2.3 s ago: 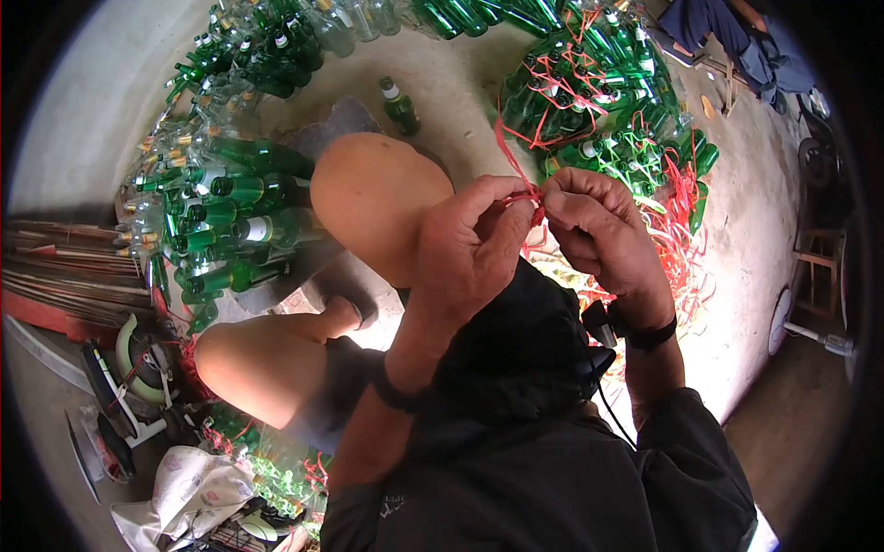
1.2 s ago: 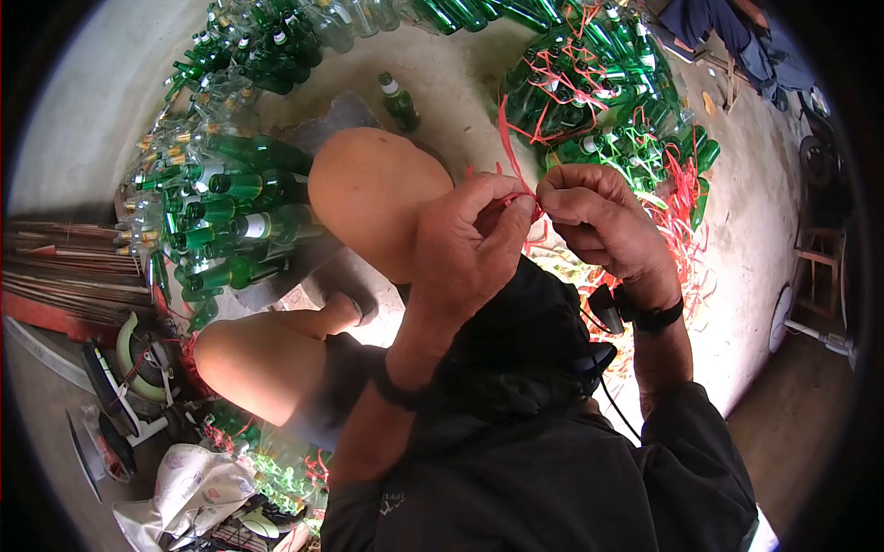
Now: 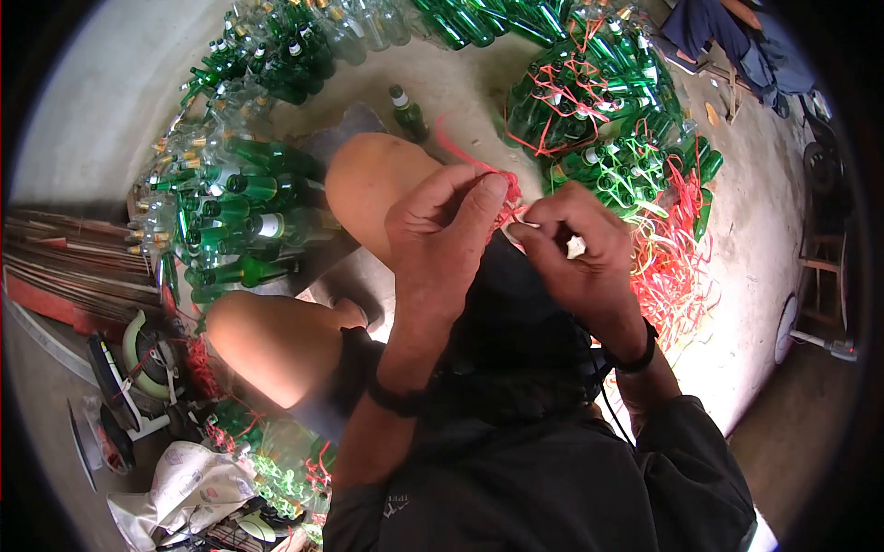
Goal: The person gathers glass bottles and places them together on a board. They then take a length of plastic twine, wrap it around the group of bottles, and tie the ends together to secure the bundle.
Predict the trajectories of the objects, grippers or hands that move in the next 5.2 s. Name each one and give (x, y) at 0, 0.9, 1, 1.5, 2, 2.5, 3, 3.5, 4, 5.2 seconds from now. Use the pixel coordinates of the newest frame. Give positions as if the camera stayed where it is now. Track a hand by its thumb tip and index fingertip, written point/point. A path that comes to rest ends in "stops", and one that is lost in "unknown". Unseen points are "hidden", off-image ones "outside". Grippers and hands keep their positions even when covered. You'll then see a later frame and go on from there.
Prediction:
red plastic twine: (510, 190) (498, 188) (497, 186) (495, 183) (490, 181) (495, 191) (510, 202) (499, 208) (495, 202) (498, 220)
left hand: (498, 178)/(503, 173) (478, 189)/(488, 184) (477, 191)/(488, 186) (473, 186)/(487, 180) (468, 188)/(482, 182) (487, 203)/(489, 185) (496, 217)/(501, 207) (490, 221)/(495, 211) (483, 217)/(491, 206) (477, 213)/(485, 197)
right hand: (524, 224)/(539, 215) (497, 225)/(510, 213) (496, 216)/(510, 207) (498, 217)/(510, 209) (499, 231)/(512, 236) (565, 217)/(559, 242) (544, 151)/(541, 184) (536, 155)/(538, 139) (508, 221)/(502, 209) (541, 242)/(532, 224)

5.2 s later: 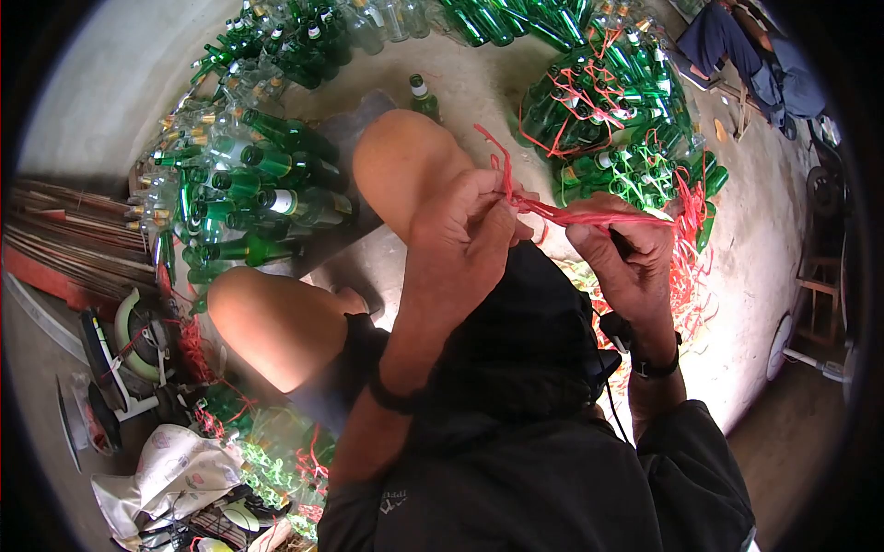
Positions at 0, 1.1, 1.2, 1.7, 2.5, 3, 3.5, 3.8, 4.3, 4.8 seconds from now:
red plastic twine: (532, 206) (509, 192) (512, 196) (495, 184) (445, 179) (381, 147) (349, 147) (368, 159) (394, 189) (464, 204)
left hand: (511, 198)/(518, 184) (483, 190)/(479, 175) (478, 193)/(475, 180) (377, 172)/(378, 163) (112, 204)/(130, 182) (176, 180)/(200, 150) (120, 207)/(148, 168) (67, 297)/(63, 284) (86, 322)/(95, 299) (451, 171)/(457, 161)
right hand: (573, 230)/(566, 213) (534, 224)/(518, 221) (537, 221)/(525, 235) (638, 176)/(619, 196) (669, 204)/(661, 213) (579, 212)/(585, 190) (486, 192)/(479, 191) (574, 166)/(570, 171) (585, 173)/(584, 180) (505, 188)/(509, 193)

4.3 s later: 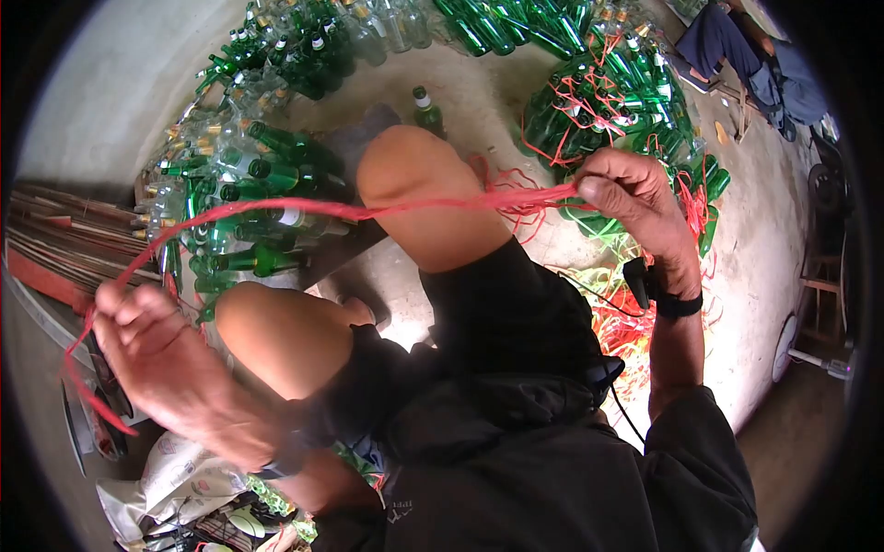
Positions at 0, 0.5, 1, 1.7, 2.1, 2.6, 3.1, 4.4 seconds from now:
red plastic twine: (401, 208) (467, 221) (405, 194) (403, 212) (390, 207) (456, 178) (459, 234) (402, 221)
left hand: (100, 332)/(109, 310) (454, 189)/(460, 180) (249, 213)/(272, 185) (272, 226)/(289, 210) (180, 282)/(195, 251) (390, 231)/(392, 213) (428, 237)/(432, 230) (182, 265)/(192, 246)
right hand: (584, 186)/(583, 193) (506, 204)/(510, 209) (544, 192)/(539, 196) (567, 146)/(557, 150) (570, 149)/(564, 155) (509, 264)/(518, 254) (503, 254)/(498, 237) (609, 170)/(604, 188)

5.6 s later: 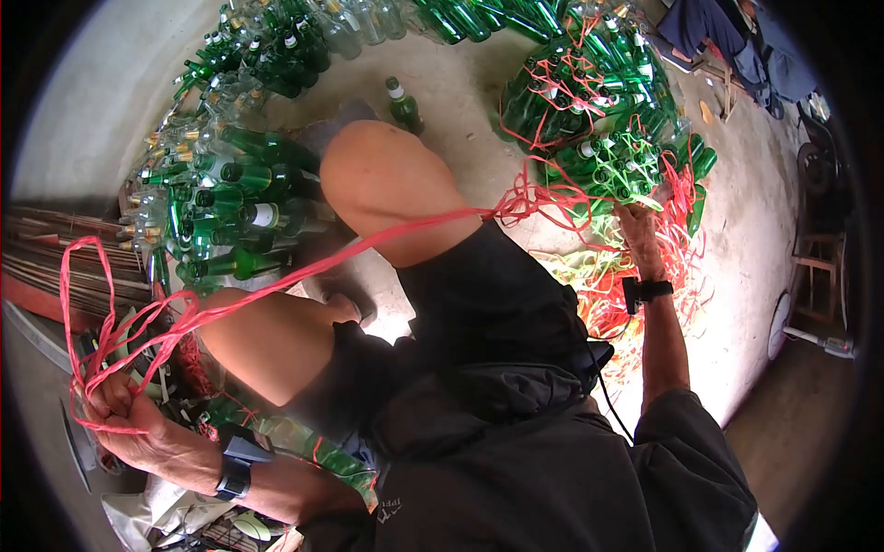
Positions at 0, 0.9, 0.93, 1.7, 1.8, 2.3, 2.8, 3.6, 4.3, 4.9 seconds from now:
red plastic twine: (366, 243) (336, 288) (337, 287) (339, 253) (346, 288) (347, 326) (352, 327) (401, 299) (297, 318) (268, 271)
left hand: (85, 391)/(90, 395) (90, 415)/(87, 408) (91, 414)/(88, 408) (106, 429)/(109, 434) (100, 433)/(105, 436) (100, 436)/(107, 445) (96, 439)/(103, 441) (87, 427)/(87, 413) (62, 367)/(62, 319) (129, 284)/(125, 257)
right hand: (617, 204)/(614, 218) (594, 216)/(597, 204) (584, 217)/(585, 203) (552, 190)/(556, 208) (563, 188)/(566, 205) (559, 204)/(561, 188) (522, 229)/(520, 222) (609, 179)/(610, 196) (545, 210)/(547, 179) (526, 203)/(516, 197)

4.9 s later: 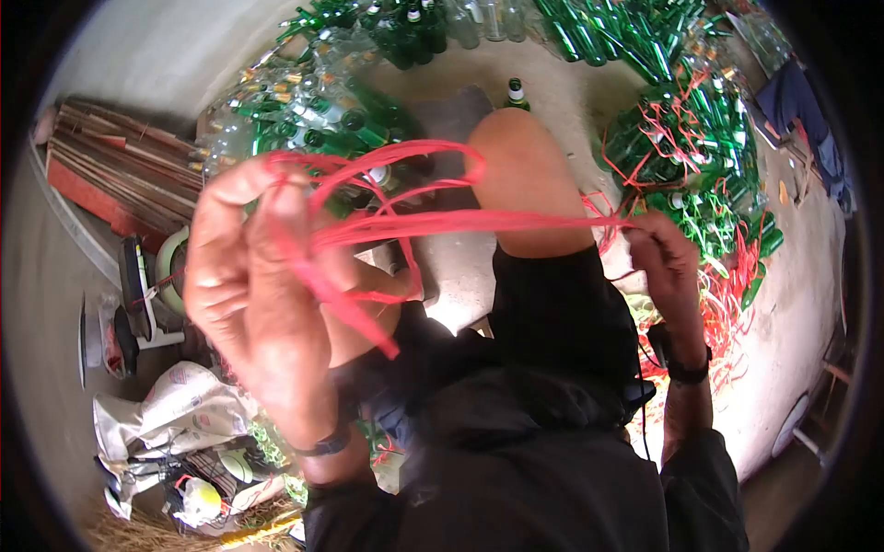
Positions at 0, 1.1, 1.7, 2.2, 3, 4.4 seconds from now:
red plastic twine: (414, 224) (449, 291) (441, 212) (417, 250) (412, 230) (445, 283)
left hand: (272, 182)/(272, 154) (421, 298)/(428, 273) (288, 269)/(299, 249) (270, 305)/(316, 283) (330, 281)/(343, 280) (472, 299)/(470, 264)
right hand: (635, 235)/(629, 228) (524, 289)/(515, 246) (694, 217)/(684, 232) (692, 221)/(685, 198) (516, 221)/(526, 225) (457, 268)/(463, 267)

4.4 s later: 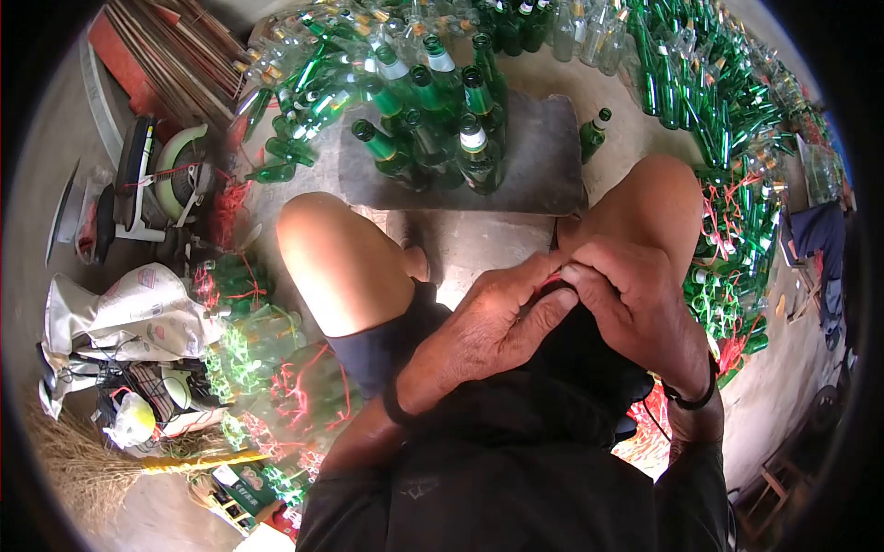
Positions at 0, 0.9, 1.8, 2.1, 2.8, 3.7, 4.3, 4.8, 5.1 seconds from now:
red plastic twine: (552, 279) (424, 81) (420, 32) (473, 65) (556, 127) (644, 203) (624, 210) (618, 209) (615, 209)
left hand: (569, 303)/(576, 269) (307, 119)/(322, 130) (351, 77)/(360, 85) (386, 106)/(388, 107) (394, 136)/(399, 140) (389, 187)/(394, 186) (403, 196)/(408, 203) (407, 190)/(412, 201) (414, 194)/(416, 202)
right hand: (579, 270)/(583, 271) (551, 70)/(566, 96) (480, 23)/(485, 34) (493, 66)/(492, 75) (501, 95)/(501, 100) (518, 172)/(520, 167) (486, 195)/(499, 181) stops

